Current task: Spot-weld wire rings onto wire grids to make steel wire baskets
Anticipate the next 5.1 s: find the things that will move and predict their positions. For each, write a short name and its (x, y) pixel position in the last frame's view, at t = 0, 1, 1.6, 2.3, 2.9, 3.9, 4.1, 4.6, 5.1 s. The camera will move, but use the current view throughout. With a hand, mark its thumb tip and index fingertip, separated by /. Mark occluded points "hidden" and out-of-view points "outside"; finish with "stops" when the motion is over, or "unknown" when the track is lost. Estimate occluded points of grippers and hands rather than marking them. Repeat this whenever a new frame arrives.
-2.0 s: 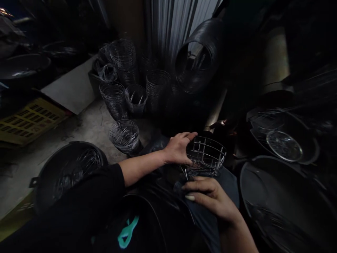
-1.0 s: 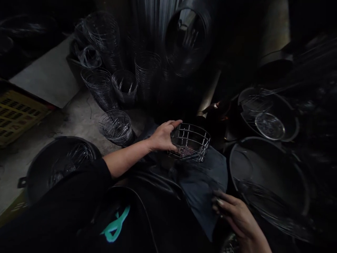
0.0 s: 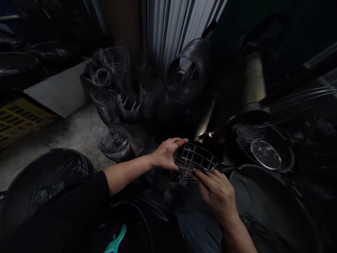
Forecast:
round steel wire basket: (195, 160) (204, 142) (201, 136) (194, 151) (195, 157) (204, 140) (204, 140) (200, 135) (188, 159)
left hand: (185, 173)/(189, 140) (191, 150)/(195, 122) (196, 142)/(195, 115) (177, 158)/(178, 130) (184, 165)/(186, 136) (194, 146)/(193, 121) (194, 144)/(194, 119) (188, 147)/(180, 121) (182, 167)/(184, 136)
right hand: (199, 176)/(193, 171) (206, 149)/(202, 146) (220, 151)/(222, 143) (190, 183)/(184, 176) (199, 170)/(192, 164) (207, 143)/(204, 141) (216, 147)/(215, 138) (201, 167)/(203, 155) (189, 167)/(184, 163)

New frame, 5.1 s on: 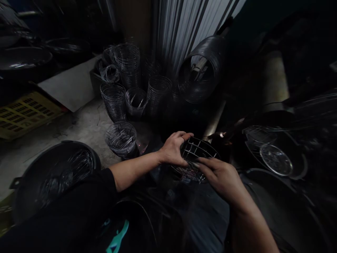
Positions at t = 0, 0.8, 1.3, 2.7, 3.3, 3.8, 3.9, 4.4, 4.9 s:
round steel wire basket: (197, 157) (217, 145) (214, 141) (212, 151) (215, 147) (218, 142) (217, 143) (215, 139) (211, 136)
left hand: (191, 165)/(194, 134) (207, 152)/(207, 123) (210, 142)/(208, 118) (200, 159)/(207, 131) (206, 155)/(209, 127) (207, 150)/(210, 124) (207, 150)/(210, 124) (209, 142)/(211, 118) (199, 143)/(192, 116)
right hand: (199, 165)/(193, 161) (217, 152)/(212, 148) (228, 147)/(228, 137) (212, 162)/(206, 157) (215, 159)/(209, 153) (218, 153)/(212, 149) (218, 152)/(212, 149) (228, 146)/(226, 137) (213, 169)/(212, 156)

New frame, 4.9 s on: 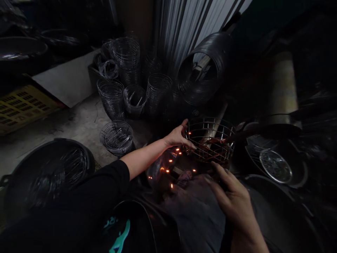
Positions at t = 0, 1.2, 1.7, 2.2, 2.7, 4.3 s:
round steel wire basket: (210, 141) (217, 154) (218, 149) (212, 141) (206, 143) (217, 148)
left hand: (197, 148)/(190, 119) (206, 161)/(209, 129) (208, 153)/(211, 126) (212, 144)/(211, 117) (191, 152)/(188, 126) (208, 154)/(215, 127)
right hand: (210, 178)/(209, 163) (213, 164)/(208, 159) (216, 155)/(212, 151) (226, 165)/(230, 155) (200, 189)/(198, 178) (216, 155)/(213, 150)

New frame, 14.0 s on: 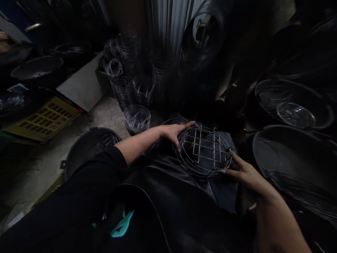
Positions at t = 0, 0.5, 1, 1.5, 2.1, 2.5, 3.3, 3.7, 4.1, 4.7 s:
wire ring with crossbars: hidden hidden hidden hidden hidden (196, 122) (208, 146) (211, 146) (207, 147) (206, 148)
left hand: (177, 147)/(194, 121) (180, 137)/(191, 123) (189, 132)/(197, 113) (183, 138)/(198, 120) (176, 109)/(174, 97) (172, 104)/(175, 96) (194, 126)/(196, 109) (193, 131)/(197, 115) (192, 132)/(195, 118) (190, 133)/(191, 120)
right hand: (221, 170)/(224, 150) (229, 164)/(230, 151) (226, 160)/(231, 148) (220, 164)/(228, 150) (239, 162)/(245, 150) (204, 149)/(203, 141) (235, 137)/(232, 131) (226, 136)/(225, 132) (225, 142)/(227, 136) (225, 149)/(228, 142)

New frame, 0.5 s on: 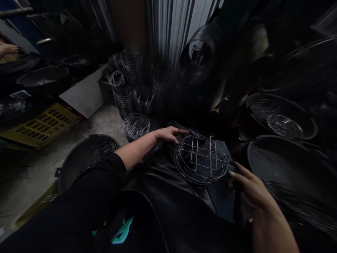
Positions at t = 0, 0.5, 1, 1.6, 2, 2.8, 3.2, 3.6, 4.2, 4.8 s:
wire ring with crossbars: hidden hidden hidden hidden (194, 131) (206, 154) (208, 154) (205, 155) (204, 156) (200, 153)
left hand: (179, 145)/(190, 132) (187, 140)/(195, 122) (182, 145)/(196, 129) (175, 119)/(173, 108) (172, 114)/(175, 107) (193, 135)/(194, 118) (191, 139)/(195, 125) (190, 140)/(193, 127) (189, 141)/(190, 129) (191, 139)/(189, 127)
right hand: (226, 172)/(227, 160) (223, 168)/(228, 157) (218, 172)/(226, 158) (235, 170)/(240, 159) (202, 156)/(201, 148) (230, 146)/(228, 140) (223, 144)/(222, 140) (222, 150)/(224, 145) (222, 157)/(225, 151) (222, 162)/(224, 151)

